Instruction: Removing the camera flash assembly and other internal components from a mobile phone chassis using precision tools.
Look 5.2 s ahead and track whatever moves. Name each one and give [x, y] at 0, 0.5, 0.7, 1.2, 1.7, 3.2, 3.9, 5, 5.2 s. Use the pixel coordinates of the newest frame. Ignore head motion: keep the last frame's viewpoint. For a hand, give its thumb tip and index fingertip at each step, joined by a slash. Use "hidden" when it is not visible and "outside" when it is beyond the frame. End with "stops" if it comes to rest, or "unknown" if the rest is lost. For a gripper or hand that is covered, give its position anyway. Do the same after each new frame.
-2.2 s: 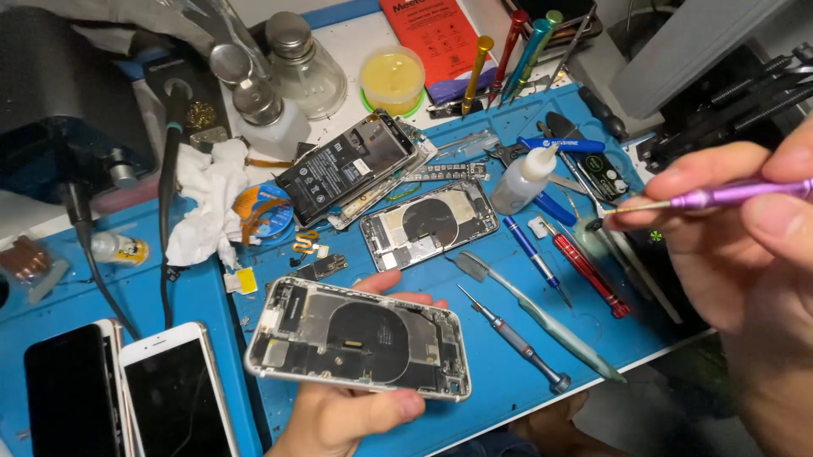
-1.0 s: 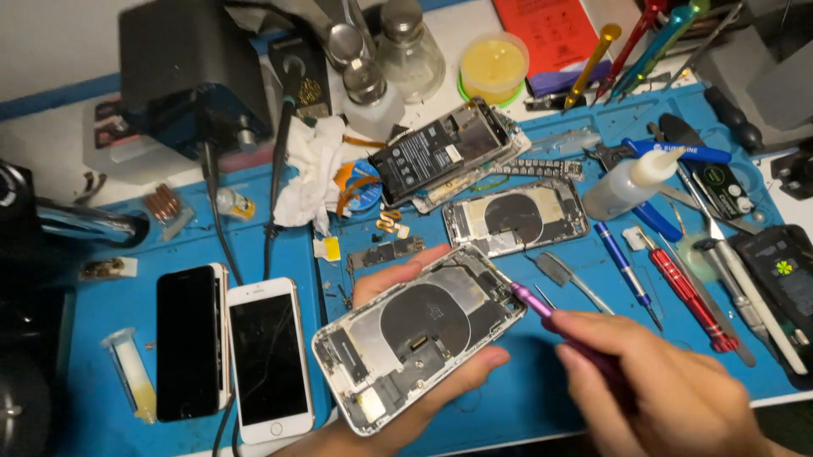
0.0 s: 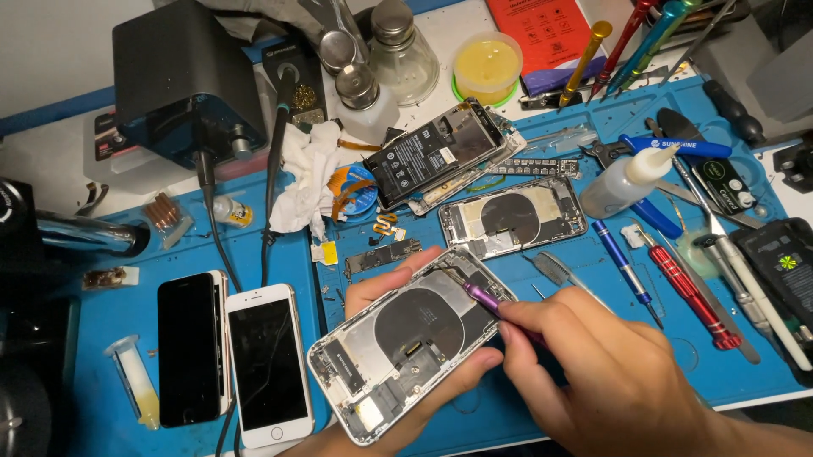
white phone chassis with black charging coil: [413, 344] [413, 346] [412, 344] [412, 345] [405, 348] [401, 355] [399, 354] [418, 316] [417, 314]
purple screwdriver: [516, 317] [515, 317] [514, 316] [512, 315] [510, 318] [487, 314] [488, 314] [795, 71] [775, 76]
left hand: [484, 364]/[409, 274] [485, 365]/[405, 276] [483, 364]/[406, 277] [485, 364]/[405, 276] [480, 349]/[395, 283] [476, 354]/[378, 301] [476, 353]/[375, 296] [489, 338]/[416, 263] [487, 336]/[417, 260]
right hand: [508, 338]/[504, 314] [511, 339]/[507, 318] [509, 338]/[507, 319] [504, 335]/[505, 317] [502, 320]/[490, 309] [482, 325]/[490, 332] [480, 328]/[511, 343] [723, 89]/[727, 75] [711, 94]/[714, 81]

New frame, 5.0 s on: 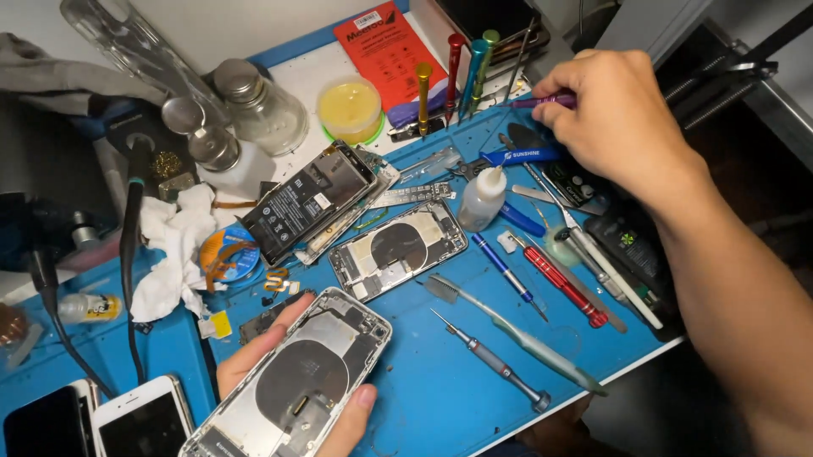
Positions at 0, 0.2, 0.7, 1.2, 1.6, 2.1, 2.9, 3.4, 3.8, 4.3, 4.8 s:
white phone chassis with black charging coil: [292, 385] [291, 383] [292, 380] [291, 384] [299, 378] [297, 380] [295, 392] [295, 394] [294, 390] [294, 392] [301, 413]
purple screwdriver: [559, 99] [554, 102] [507, 54] [506, 52] [503, 64] stops
green screwdriver: [483, 70] [483, 70] [483, 70] [483, 70] [483, 70] [480, 67] [651, 117] [647, 135] [627, 141] [618, 151] [568, 253]
left hand: [373, 386]/[282, 329] [371, 384]/[284, 326] [369, 385]/[287, 323] [371, 385]/[289, 329] [377, 383]/[294, 323] [376, 387]/[297, 325] [376, 390]/[295, 332] [377, 392]/[295, 335] [376, 389]/[292, 334] [374, 392]/[292, 335] [368, 424]/[303, 343]
right hand: [536, 109]/[536, 97] [529, 113]/[531, 102] [503, 63]/[511, 53] [509, 69]/[495, 27] [514, 67]/[516, 50] [467, 115]/[480, 108] [609, 159]/[591, 131] [598, 179]/[585, 154] [584, 184]/[567, 162] [580, 195]/[557, 183] [531, 288]/[509, 254]

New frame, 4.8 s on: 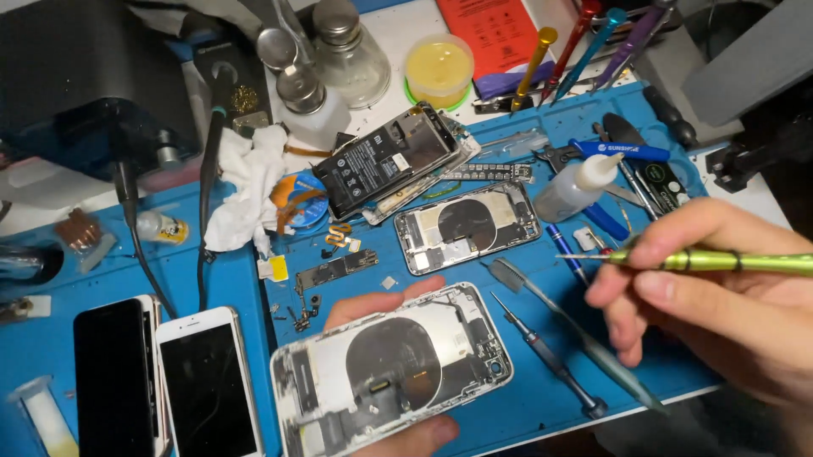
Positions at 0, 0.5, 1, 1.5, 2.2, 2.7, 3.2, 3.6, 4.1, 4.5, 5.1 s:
white phone chassis with black charging coil: [390, 372] [366, 353] [363, 353] [553, 393] [455, 376] [457, 374] [450, 368] [449, 367] [434, 393] [440, 400] [436, 400]
green screwdriver: [711, 260] [642, 265] [573, 269] [612, 278] [571, 361] [508, 343] [507, 335] [506, 331] [501, 352] [494, 352] [490, 357]
left hand: [460, 397]/[397, 301] [403, 402]/[388, 295] [397, 404]/[386, 292] outside/[508, 357] [444, 346]/[436, 301] [446, 344]/[433, 299] [441, 337]/[428, 299] [438, 336]/[427, 301] [470, 374]/[460, 332] [470, 378]/[463, 330] [462, 382]/[454, 335]
right hand: [661, 290]/[643, 250] [691, 257]/[587, 226] [632, 288]/[571, 281] [573, 322]/[563, 272] [571, 370]/[550, 315] [507, 358]/[503, 332] [496, 350]/[493, 321] [498, 343]/[492, 318] [489, 362]/[484, 356] [476, 366]/[497, 367] [476, 370]/[479, 356]

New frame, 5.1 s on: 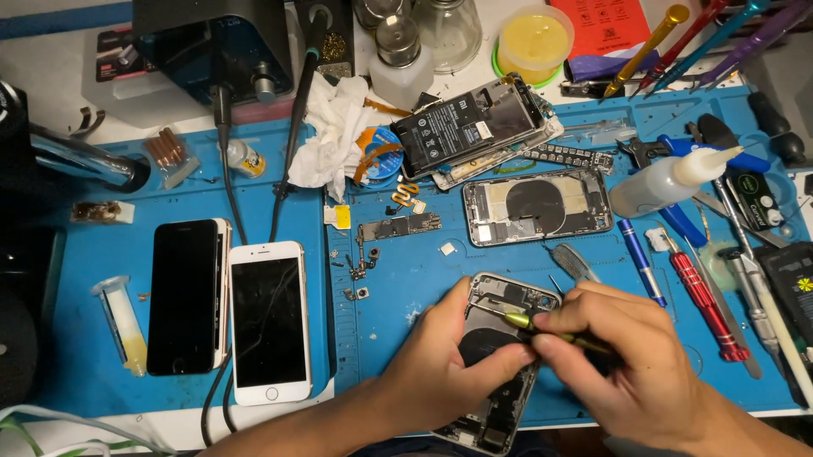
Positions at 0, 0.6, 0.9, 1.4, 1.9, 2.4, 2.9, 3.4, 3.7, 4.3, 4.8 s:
white phone chassis with black charging coil: [497, 363] [505, 364] [504, 365] [497, 359] [495, 358] [499, 363] [496, 355] [517, 367] [529, 372] [525, 372] [519, 378]
green screwdriver: [554, 333] [556, 337] [555, 334] [554, 334] [551, 324] [556, 323] [603, 338] [695, 286] [752, 312] [728, 312] [735, 332]
left hand: [529, 349]/[521, 305] [541, 349]/[534, 300] [538, 345]/[528, 298] [531, 344]/[516, 303] [531, 338]/[520, 287] [537, 343]/[530, 285] [522, 345]/[523, 291] [512, 353]/[554, 287] [497, 354]/[544, 295] [494, 355]/[540, 299] [495, 377]/[539, 304]
right hand: [540, 341]/[543, 329] [546, 343]/[556, 338] [545, 344]/[555, 342] [558, 345]/[553, 316] [538, 332]/[546, 326] [536, 341]/[546, 334] [580, 350]/[578, 297] [590, 374]/[687, 343] [624, 392]/[722, 364] [624, 386]/[704, 365] [631, 406]/[706, 389]

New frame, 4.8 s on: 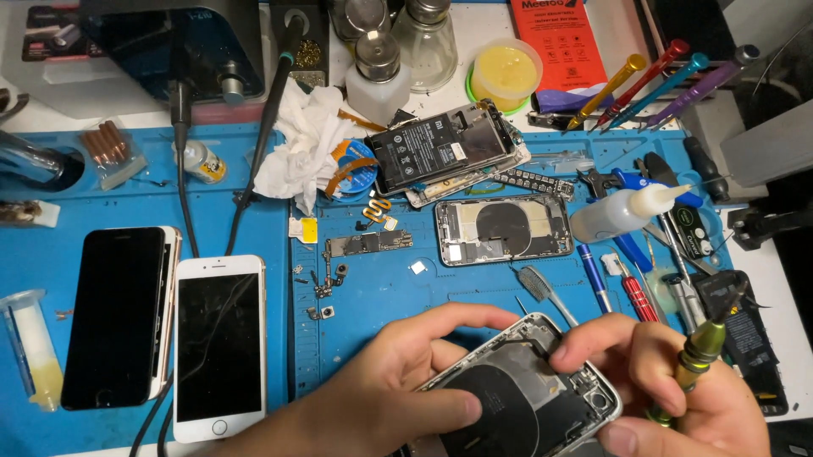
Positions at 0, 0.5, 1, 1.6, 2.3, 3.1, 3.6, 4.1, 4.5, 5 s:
white phone chassis with black charging coil: [498, 404] [500, 402] [502, 406] [499, 410] [502, 413] [503, 411] [505, 413] [517, 413] [524, 417] [527, 402]
green screwdriver: [696, 355] [631, 318] [588, 292] [597, 305] [591, 308] [589, 299] [592, 302] [624, 286] [651, 287] [649, 257]
left hand: [479, 405]/[517, 327] [476, 401]/[524, 334] [480, 405]/[522, 338] [477, 415]/[519, 352] [485, 419]/[520, 351] [491, 410]/[526, 347] [491, 413]/[525, 350] [498, 393]/[513, 351] [499, 397]/[519, 355] [479, 372]/[511, 339]
right hand: [605, 429]/[671, 410] [545, 347]/[554, 311] [540, 347]/[600, 337] [541, 354]/[606, 353] [538, 358]/[600, 358] [540, 352]/[595, 343] [540, 353]/[598, 349] [559, 341]/[622, 340] [561, 345]/[635, 348] [586, 321]/[637, 326]

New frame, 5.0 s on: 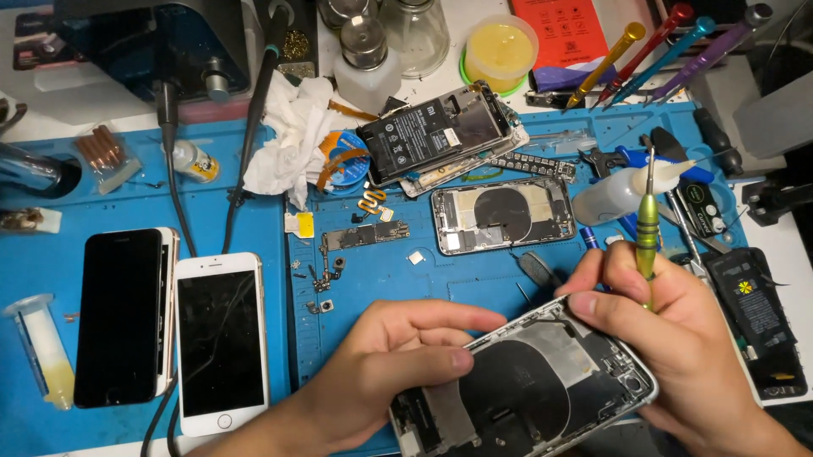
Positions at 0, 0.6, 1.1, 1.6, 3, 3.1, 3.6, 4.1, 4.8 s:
white phone chassis with black charging coil: [521, 387] [517, 392] [513, 390] [512, 396] [510, 396] [510, 395] [510, 395] [482, 353] [496, 358]
green screwdriver: [647, 235] [648, 237] [644, 238] [639, 245] [630, 245] [630, 245] [649, 258] [730, 188] [649, 160]
left hand: [469, 358]/[505, 324] [465, 352]/[503, 326] [463, 356]/[504, 329] [467, 356]/[508, 332] [465, 357]/[507, 333] [464, 358]/[507, 333] [467, 359]/[508, 331] [471, 341]/[491, 304] [461, 343]/[481, 308]
right hand: [582, 303]/[635, 307] [583, 299]/[637, 311] [581, 302]/[636, 313] [580, 310]/[634, 325] [572, 305]/[625, 322] [572, 305]/[625, 322] [583, 305]/[642, 333] [716, 200]/[730, 202] [659, 204]/[657, 151]

